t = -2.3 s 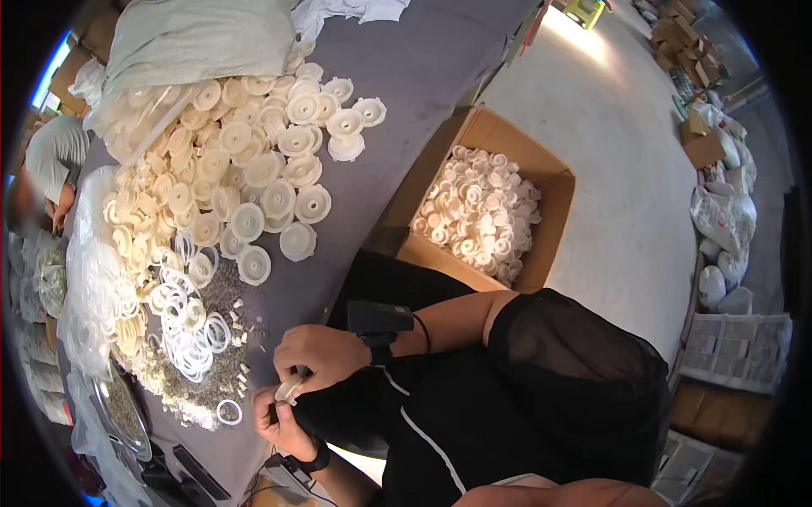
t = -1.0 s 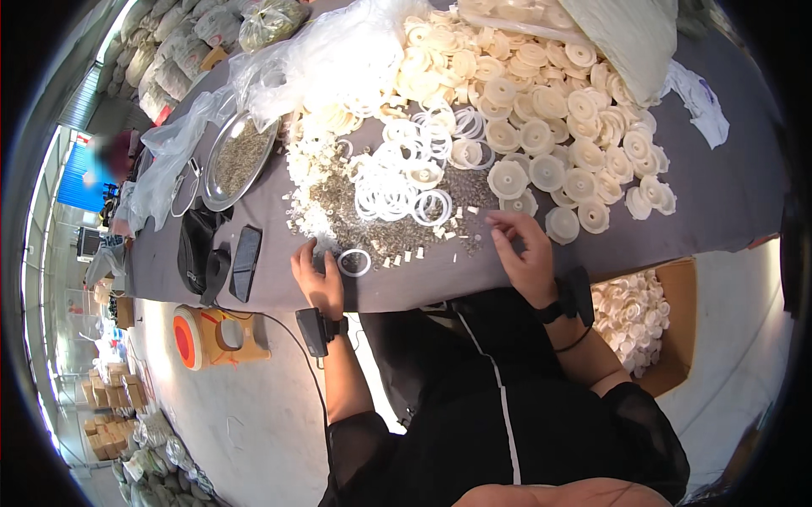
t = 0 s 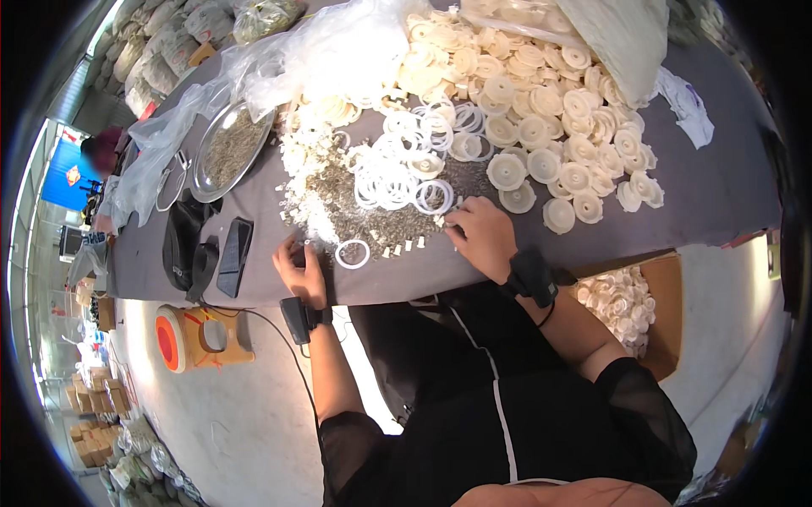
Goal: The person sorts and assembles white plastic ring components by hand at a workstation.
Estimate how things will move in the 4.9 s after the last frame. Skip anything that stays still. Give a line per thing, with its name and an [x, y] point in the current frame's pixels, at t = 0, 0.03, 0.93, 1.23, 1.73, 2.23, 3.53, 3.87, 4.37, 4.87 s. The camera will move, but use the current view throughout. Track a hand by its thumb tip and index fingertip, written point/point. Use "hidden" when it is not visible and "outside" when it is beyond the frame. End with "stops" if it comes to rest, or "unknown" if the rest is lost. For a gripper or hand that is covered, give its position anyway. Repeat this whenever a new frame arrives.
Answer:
small white plastic plug: hidden hidden [477, 203] [486, 211] [438, 231] [446, 219] hidden hidden hidden hidden
left hand: [307, 248]/[293, 237] [307, 249]/[294, 239] [305, 232]/[299, 228] [271, 229]/[272, 225] [430, 222]/[438, 218] [434, 219]/[432, 210] [438, 195]/[441, 184] [439, 202]/[437, 182] [433, 202]/[436, 185] [439, 210]/[429, 181]
right hand: [451, 229]/[452, 223] [450, 229]/[451, 224] [489, 206]/[488, 200] [491, 211]/[490, 205] [442, 240]/[434, 231] [446, 224]/[442, 215] [457, 200]/[456, 189] [461, 199]/[461, 187] [461, 203]/[459, 192] [460, 210]/[461, 198]

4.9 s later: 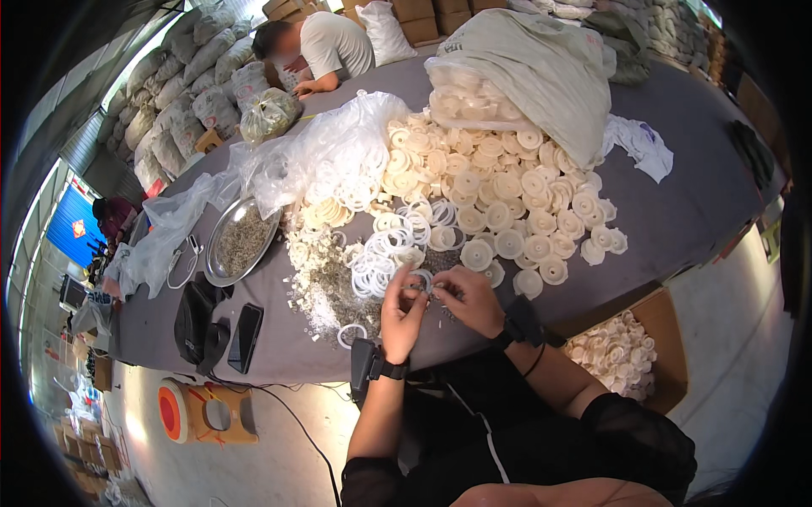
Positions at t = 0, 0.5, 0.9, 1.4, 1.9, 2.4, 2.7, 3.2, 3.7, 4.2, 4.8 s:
cream plastic disc assembly: [471, 219] [471, 219] [471, 219] [471, 219] [465, 240] [458, 263] [456, 287] [461, 309] [487, 296] [468, 306] [436, 362]
small white plastic plug: hidden [444, 268] [430, 292] [438, 290] [495, 274] [472, 281] [457, 296] hidden hidden hidden hidden
left hand: [422, 292]/[412, 269] [415, 291]/[411, 278] [427, 302]/[425, 287] [434, 297]/[423, 272] [467, 221]/[454, 210] [445, 262]/[435, 259] [448, 300]/[439, 282] [448, 323]/[443, 303] [357, 332]/[354, 322] [303, 330]/[301, 325] [422, 353]/[423, 348]
right hand: [438, 290]/[438, 280] [444, 275]/[442, 263] [438, 289]/[431, 287] [448, 292]/[441, 284] [501, 278]/[496, 268] [479, 285]/[470, 272] [464, 301]/[457, 289] [462, 319]/[462, 297] [489, 296]/[480, 288] [471, 306]/[463, 298] [449, 360]/[442, 350]

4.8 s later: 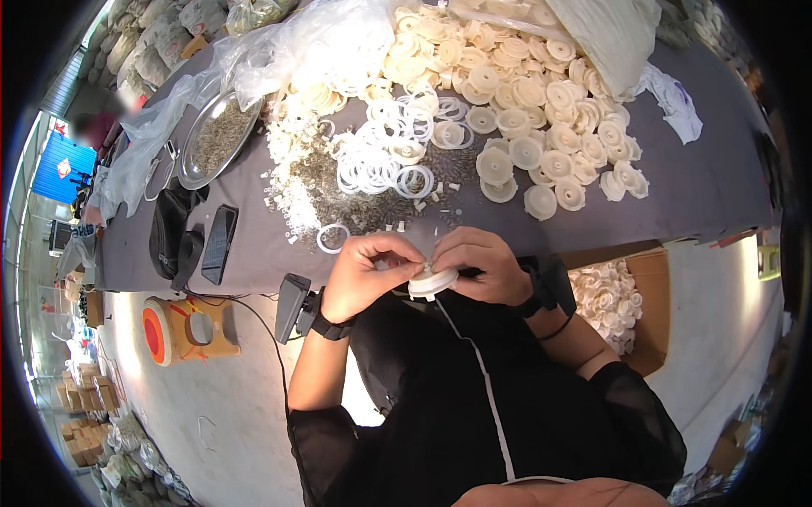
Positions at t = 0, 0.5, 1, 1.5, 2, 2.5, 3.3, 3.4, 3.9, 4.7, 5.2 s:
cream plastic disc assembly: [433, 281] [436, 279] [437, 273] [437, 272] [443, 266] [449, 248] [533, 206] [602, 183] [656, 173] stops
left hand: [416, 268]/[418, 262] [416, 274]/[425, 262] [429, 288]/[434, 260] [433, 286]/[431, 261] [432, 286]/[430, 259] [437, 270]/[444, 259] [428, 254]/[422, 226] [420, 251]/[418, 233] [416, 252]/[420, 245] [411, 269]/[414, 265] [287, 240]/[282, 228]
right hand: [446, 280]/[441, 268] [447, 282]/[442, 265] [448, 277]/[447, 262] [448, 277]/[447, 262] [452, 271]/[452, 256] [461, 257]/[460, 238] [539, 208]/[550, 189] [602, 188]/[610, 177] [659, 199]/[674, 190] [461, 200]/[455, 191] [467, 209]/[463, 200]

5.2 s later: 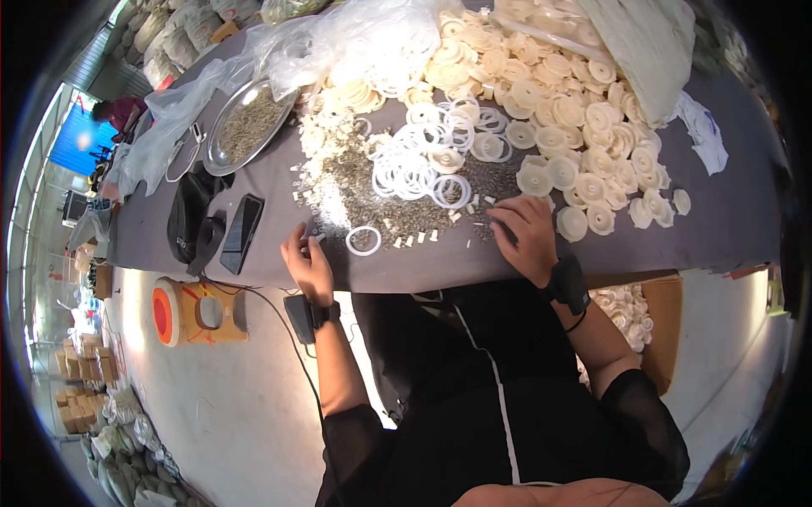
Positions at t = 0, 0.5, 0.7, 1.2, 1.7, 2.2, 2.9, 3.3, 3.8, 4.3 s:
small white plastic plug: hidden hidden hidden hidden [454, 216] hidden hidden hidden [490, 181] [472, 218]
left hand: [313, 237]/[307, 224] [319, 239]/[313, 227] [312, 234]/[307, 226] [360, 239]/[354, 231] [452, 222]/[455, 204] [456, 207]/[453, 189] [482, 227]/[481, 217] [507, 226]/[505, 210] [477, 217]/[475, 206] [465, 224]/[462, 201]
right hand: [499, 223]/[496, 213] [497, 228]/[494, 222] [497, 224]/[495, 219] [458, 247]/[452, 237] [466, 213]/[451, 205] [485, 169]/[472, 162] [501, 164]/[490, 158] [501, 162]/[491, 155] [495, 187]/[490, 178] [479, 220]/[473, 207]

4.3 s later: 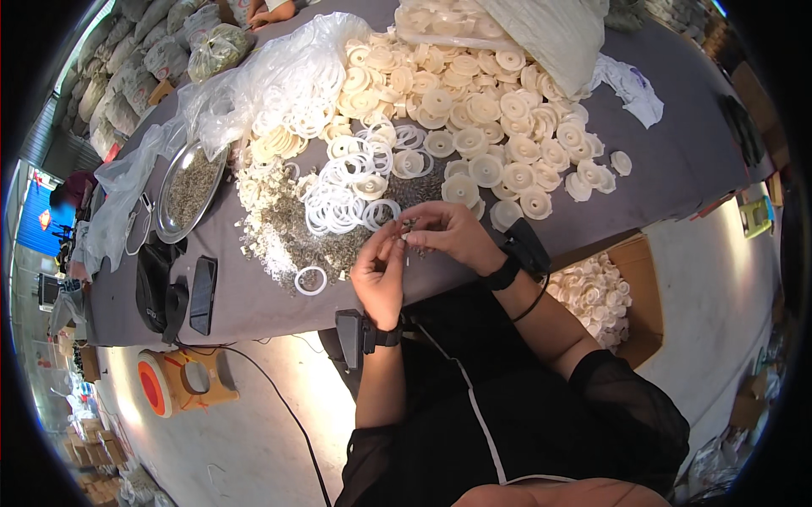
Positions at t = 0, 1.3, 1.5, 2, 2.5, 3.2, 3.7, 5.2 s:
cream plastic disc assembly: [439, 143] [426, 163] [426, 198] [415, 226] [418, 234] [440, 235] [460, 222] [396, 307]
small white plastic plug: [405, 237] [454, 203] [433, 214] [421, 235] [419, 242] hidden hidden hidden
left hand: [400, 244]/[392, 223] [417, 162]/[411, 154] [414, 200]/[405, 191] [407, 237]/[392, 220] [411, 248]/[396, 230] [383, 264]/[371, 246] [281, 285]/[277, 284] [379, 297]/[379, 290]
right hand: [410, 238]/[404, 226] [461, 209]/[456, 196] [438, 221]/[432, 208] [427, 242]/[421, 232] [426, 254]/[423, 237] [441, 237]/[436, 225] [468, 219]/[453, 219] [412, 305]/[401, 290]

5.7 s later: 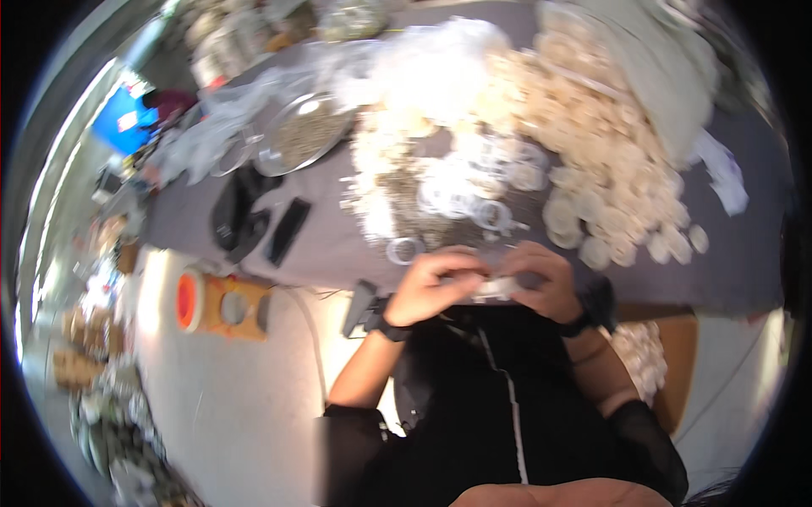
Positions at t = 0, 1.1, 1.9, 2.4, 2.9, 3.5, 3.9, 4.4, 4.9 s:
cream plastic disc assembly: [497, 289] [498, 288] [504, 279] [618, 231] [688, 243] stops
left hand: [479, 283]/[486, 268] [494, 299]/[492, 288] [493, 288]/[498, 270] [481, 285]/[488, 273] [483, 283]/[490, 279] [494, 292]/[500, 289] [472, 298]/[478, 294] [479, 297]/[485, 293] [476, 271]/[480, 257]
right hand: [506, 291]/[506, 274] [509, 293]/[511, 277] [507, 286]/[510, 272] [616, 237]/[625, 230] [695, 247]/[703, 236] [577, 206]/[575, 190] [531, 184]/[530, 178] [530, 190]/[523, 177] [530, 169]/[522, 169]

